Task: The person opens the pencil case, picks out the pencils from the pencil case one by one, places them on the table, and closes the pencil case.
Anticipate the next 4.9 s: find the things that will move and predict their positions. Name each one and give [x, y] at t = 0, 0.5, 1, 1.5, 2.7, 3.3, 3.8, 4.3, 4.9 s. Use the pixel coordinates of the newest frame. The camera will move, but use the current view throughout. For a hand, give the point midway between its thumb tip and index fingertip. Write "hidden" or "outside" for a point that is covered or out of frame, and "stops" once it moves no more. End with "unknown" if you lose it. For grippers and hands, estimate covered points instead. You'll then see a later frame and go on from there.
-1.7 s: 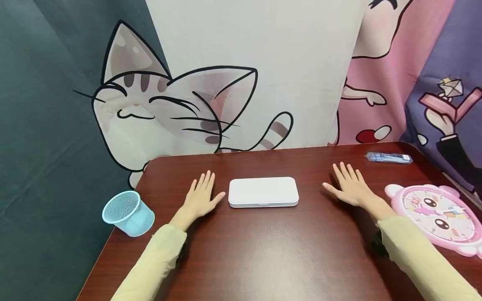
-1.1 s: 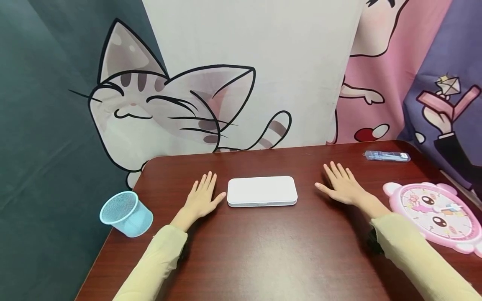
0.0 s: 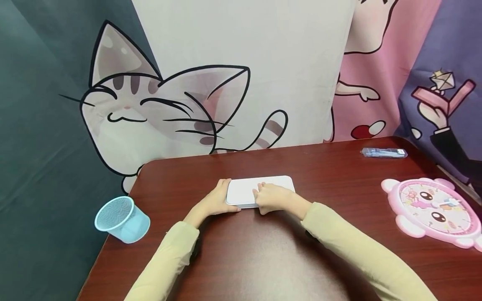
white pencil case: [260, 191] [259, 191] [260, 181] stops
dark striped pencil: hidden hidden hidden hidden [262, 184] [316, 169] [324, 172] [323, 172] [317, 167]
left hand: [235, 194] [230, 187] [231, 181] [233, 186] stops
right hand: [258, 198] [274, 179] [283, 171] [276, 187] [281, 187] [332, 170] [338, 175] [334, 171] [281, 188]

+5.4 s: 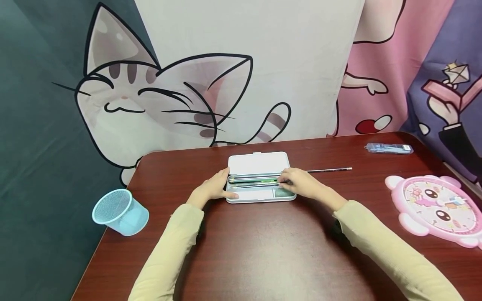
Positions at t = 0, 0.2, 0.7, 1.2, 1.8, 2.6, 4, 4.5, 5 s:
dark striped pencil: [258, 185] [265, 179] [311, 169] [323, 172] [330, 171] stops
dark striped pencil: hidden hidden hidden hidden hidden [260, 177] [324, 173] stops
right hand: [279, 185] [288, 177] [327, 168] [341, 172] [314, 171] [279, 178] [348, 174] [328, 172] [287, 175]

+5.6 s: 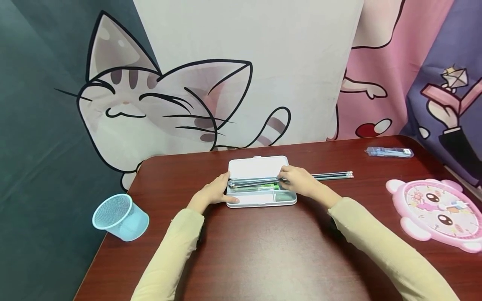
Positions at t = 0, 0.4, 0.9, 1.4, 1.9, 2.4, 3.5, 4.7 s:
dark striped pencil: [259, 183] [268, 182] [299, 178] [323, 179] [324, 182] [328, 181] stops
dark striped pencil: hidden hidden hidden hidden hidden [260, 182] [278, 179] [323, 183]
right hand: [279, 183] [290, 179] [318, 175] [348, 178] [335, 179] [287, 182] [299, 177] [339, 181]

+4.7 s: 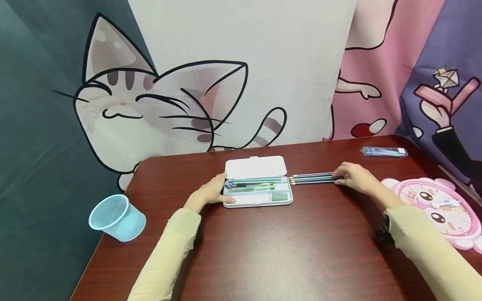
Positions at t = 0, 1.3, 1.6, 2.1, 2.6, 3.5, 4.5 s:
teal pencil: hidden [256, 180] [282, 172] [322, 180] [322, 186] [315, 186] [315, 186]
teal pencil: hidden hidden hidden hidden [256, 180] [253, 179] [315, 176]
right hand: [334, 181] [281, 178] [306, 172] [348, 181] [336, 181] [275, 180] [339, 180]

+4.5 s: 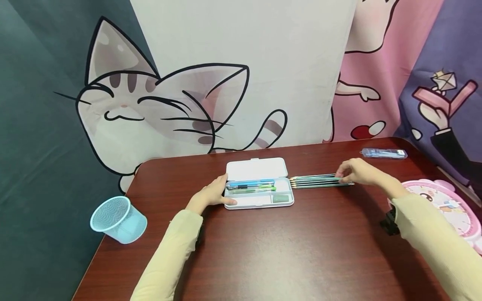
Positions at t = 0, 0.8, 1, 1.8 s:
teal pencil: [316, 177] [318, 189] stops
right hand: [339, 181] [313, 176] [294, 168] [288, 150]

